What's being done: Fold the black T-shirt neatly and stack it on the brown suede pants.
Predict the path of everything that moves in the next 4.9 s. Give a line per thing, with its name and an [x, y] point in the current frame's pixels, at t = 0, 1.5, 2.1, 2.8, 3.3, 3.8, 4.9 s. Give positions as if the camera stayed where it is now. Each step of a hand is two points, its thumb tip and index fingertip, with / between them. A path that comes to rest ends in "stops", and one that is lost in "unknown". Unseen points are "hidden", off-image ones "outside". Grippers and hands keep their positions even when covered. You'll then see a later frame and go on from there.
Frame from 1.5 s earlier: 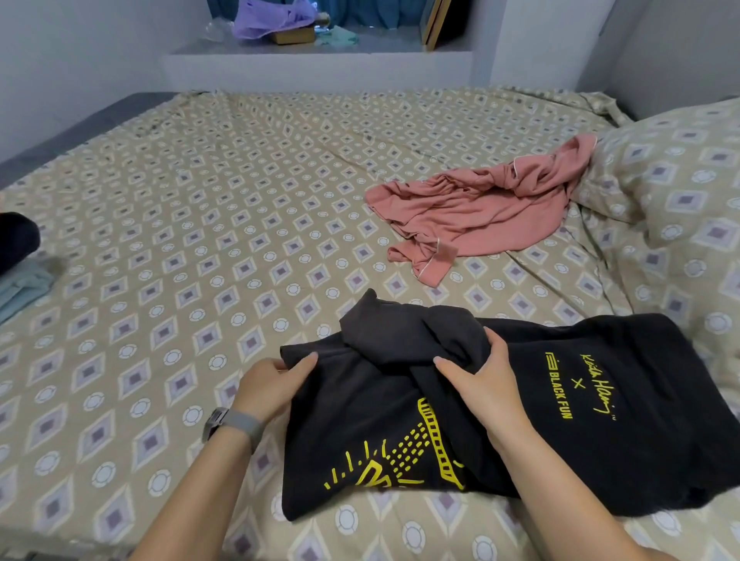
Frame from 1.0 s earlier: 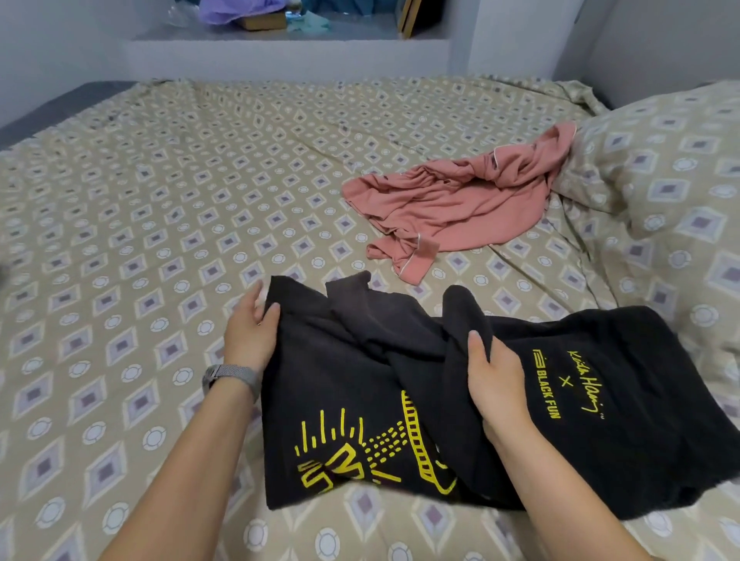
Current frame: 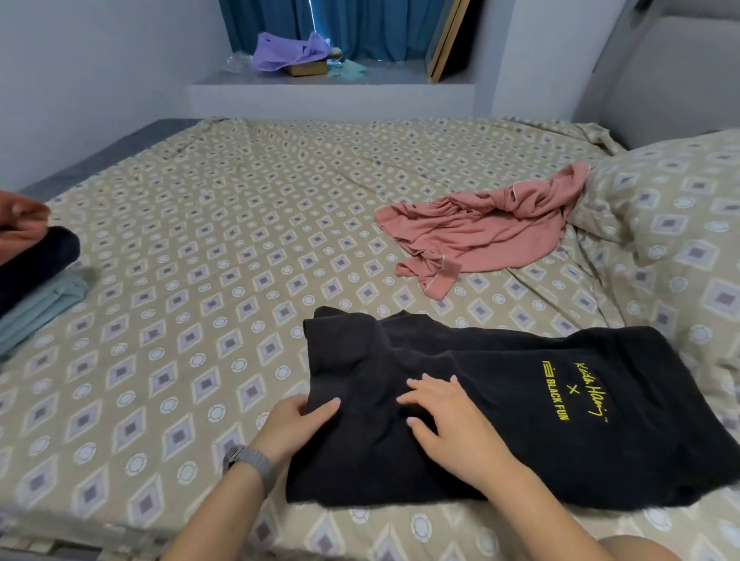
black T-shirt with yellow print: [497, 411] [493, 408] [482, 402] [473, 417] [386, 417] [387, 405] [382, 409]
left hand: [343, 400]/[338, 410] [334, 354]/[316, 354] [337, 403]/[330, 392] [341, 423]/[327, 412] [276, 383]/[306, 401] [306, 406]/[321, 415] [334, 366]/[338, 382]
right hand: [407, 412]/[392, 390] [474, 335]/[479, 314] [540, 417]/[544, 381] [667, 402]/[693, 407] [335, 381]/[345, 367] [310, 413]/[314, 392] [427, 378]/[443, 369]

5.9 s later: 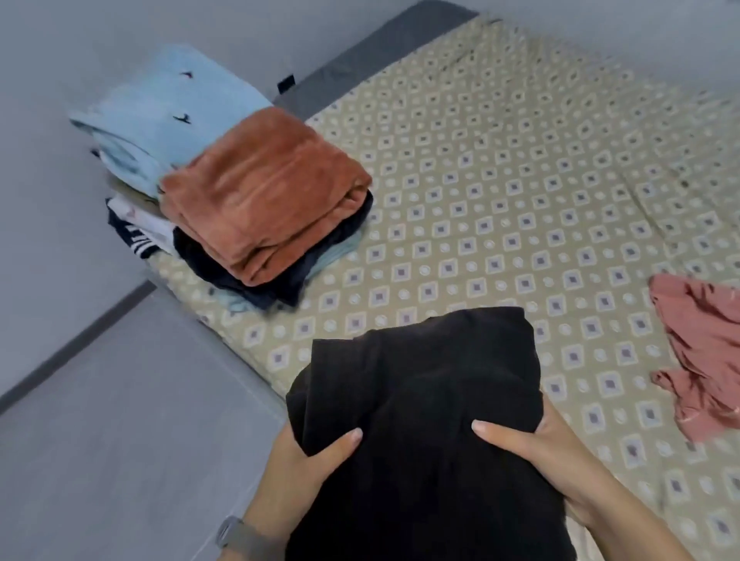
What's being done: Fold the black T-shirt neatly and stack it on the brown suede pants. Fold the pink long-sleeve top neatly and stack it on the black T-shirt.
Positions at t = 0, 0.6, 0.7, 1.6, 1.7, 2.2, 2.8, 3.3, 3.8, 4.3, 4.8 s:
black T-shirt with yellow print: [422, 445] [280, 230] [268, 189] [251, 189] [274, 181] stops
pink long-sleeve top: [705, 347] [705, 347] [705, 347] [705, 347] [705, 347] [705, 347] [705, 347] outside outside outside outside
left hand: [362, 436]/[343, 396] [178, 200]/[157, 180] [166, 157]/[146, 144] [192, 195]/[152, 205] [189, 197]/[141, 197] [365, 356]/[366, 317] [574, 448]/[567, 420] [715, 443]/[686, 414] [636, 512]/[646, 524] [687, 551]/[670, 482] outside
right hand: [474, 438]/[483, 377] [288, 161]/[306, 131] [272, 118]/[284, 88] [302, 135]/[323, 111] [332, 152]/[356, 129] [562, 391]/[572, 366] [710, 475]/outside [725, 407]/[711, 410] [718, 500]/[728, 511] [700, 442]/[718, 437] outside

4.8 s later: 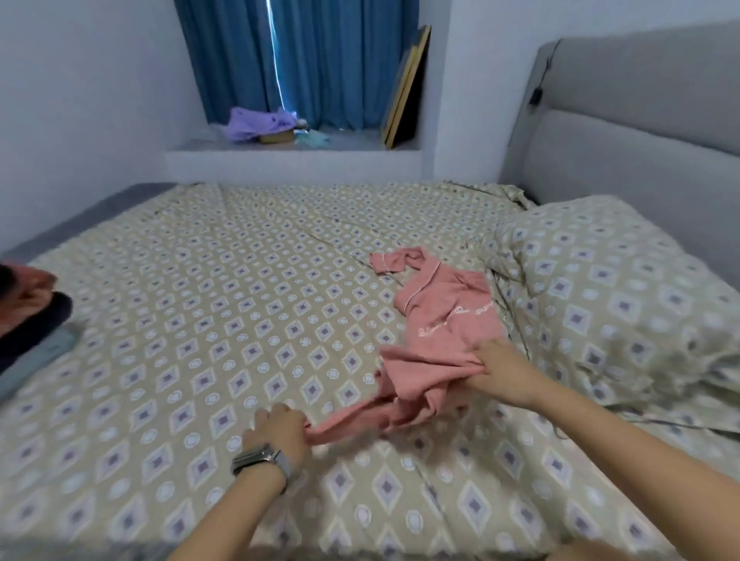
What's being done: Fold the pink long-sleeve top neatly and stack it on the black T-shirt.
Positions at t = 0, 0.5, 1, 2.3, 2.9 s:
pink long-sleeve top: [434, 341] [360, 413] [386, 443] [385, 416] [399, 373]
left hand: [312, 438]/[312, 436] [274, 373]/[303, 377] [349, 485]/[340, 503] [337, 321]/[324, 324] [25, 78]/[80, 180]
right hand: [452, 375]/[466, 380] [341, 498]/[334, 437] [467, 446]/[468, 428] [491, 331]/[506, 360] outside

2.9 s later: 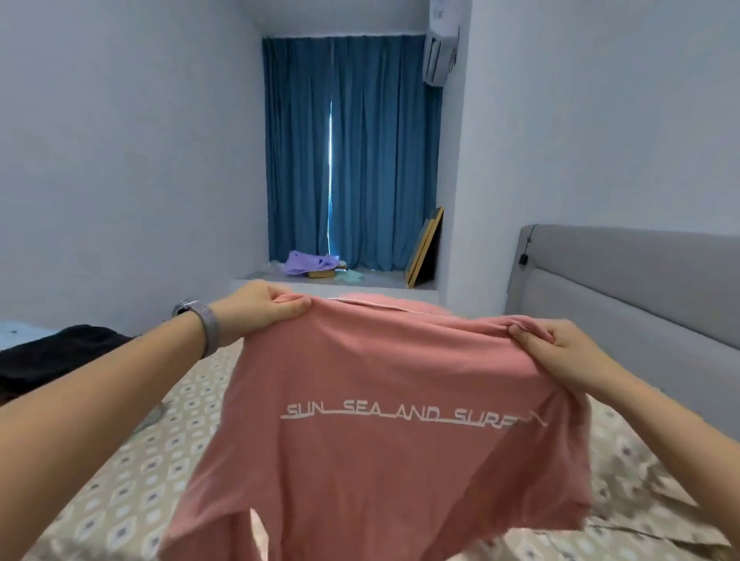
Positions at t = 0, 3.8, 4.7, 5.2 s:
pink long-sleeve top: [399, 440] [382, 449] [374, 456] hidden
left hand: [320, 301]/[313, 317] [410, 504]/[406, 500] [425, 525]/[427, 537] unknown
right hand: [510, 328]/[493, 334] [479, 482]/[490, 491] [448, 426]/[470, 437] unknown

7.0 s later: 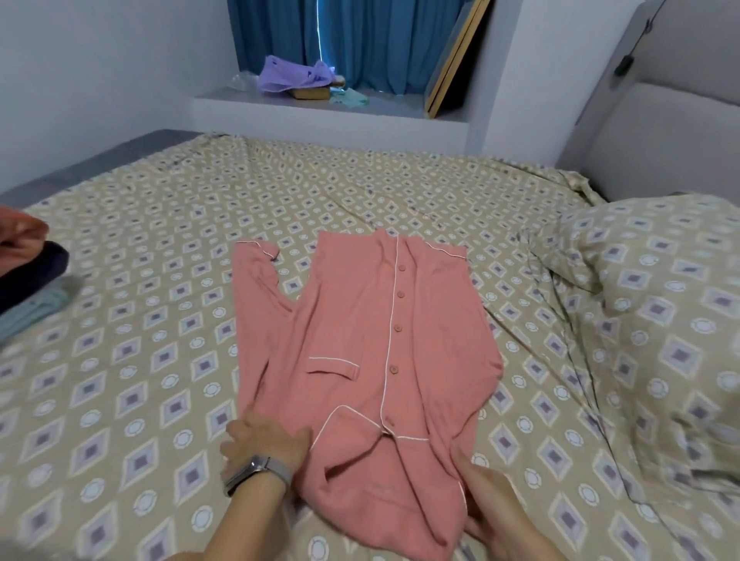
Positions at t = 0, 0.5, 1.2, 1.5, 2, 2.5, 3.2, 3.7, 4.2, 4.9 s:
pink long-sleeve top: [376, 376] [382, 383] [384, 430] [373, 406] [366, 362] [364, 363] [388, 369] [391, 365] [389, 377] [388, 423]
left hand: [307, 424]/[248, 427] [347, 497]/[343, 471] [310, 524]/[287, 497] [280, 429]/[252, 435] [303, 402]/[323, 377] [314, 405]/[322, 372] [333, 364]/[323, 354] [324, 362]/[305, 375] [287, 361]/[279, 368] [300, 467]/[319, 451]
right hand: [440, 444]/[441, 480] [441, 488]/[445, 492] [459, 512]/[497, 515] [395, 416]/[404, 400] [239, 339]/[269, 308] [275, 275]/[276, 285] [365, 284]/[349, 260] [382, 267]/[389, 269] [367, 295]/[371, 289] [464, 507]/[437, 497]

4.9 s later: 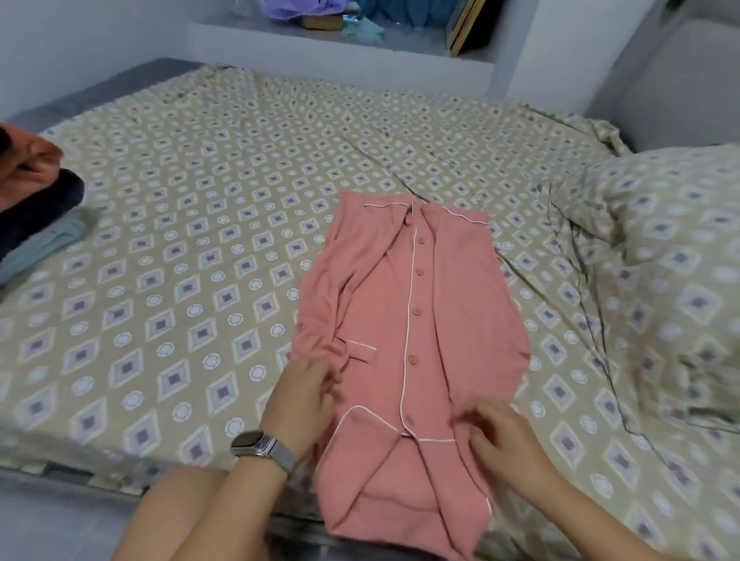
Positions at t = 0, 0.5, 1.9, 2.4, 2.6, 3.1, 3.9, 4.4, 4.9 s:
pink long-sleeve top: [407, 353] [415, 360] [417, 331] [437, 388] [450, 424] [503, 496] [416, 354] [426, 351] [428, 341]
left hand: [324, 388]/[342, 375] [347, 492]/[373, 461] [338, 422]/[349, 414] [318, 513]/[322, 497] [338, 540]/[320, 525] [364, 519]/[345, 511] [366, 253]/[355, 266] [353, 285]/[343, 295] [342, 260]/[333, 279]
right hand: [476, 428]/[451, 417] [472, 506]/[446, 471] [468, 423]/[465, 416] [511, 504]/[525, 504] [546, 558]/[567, 543] [643, 492]/[634, 508] [472, 268]/[480, 284] [490, 316]/[476, 316] [508, 287]/[511, 300]

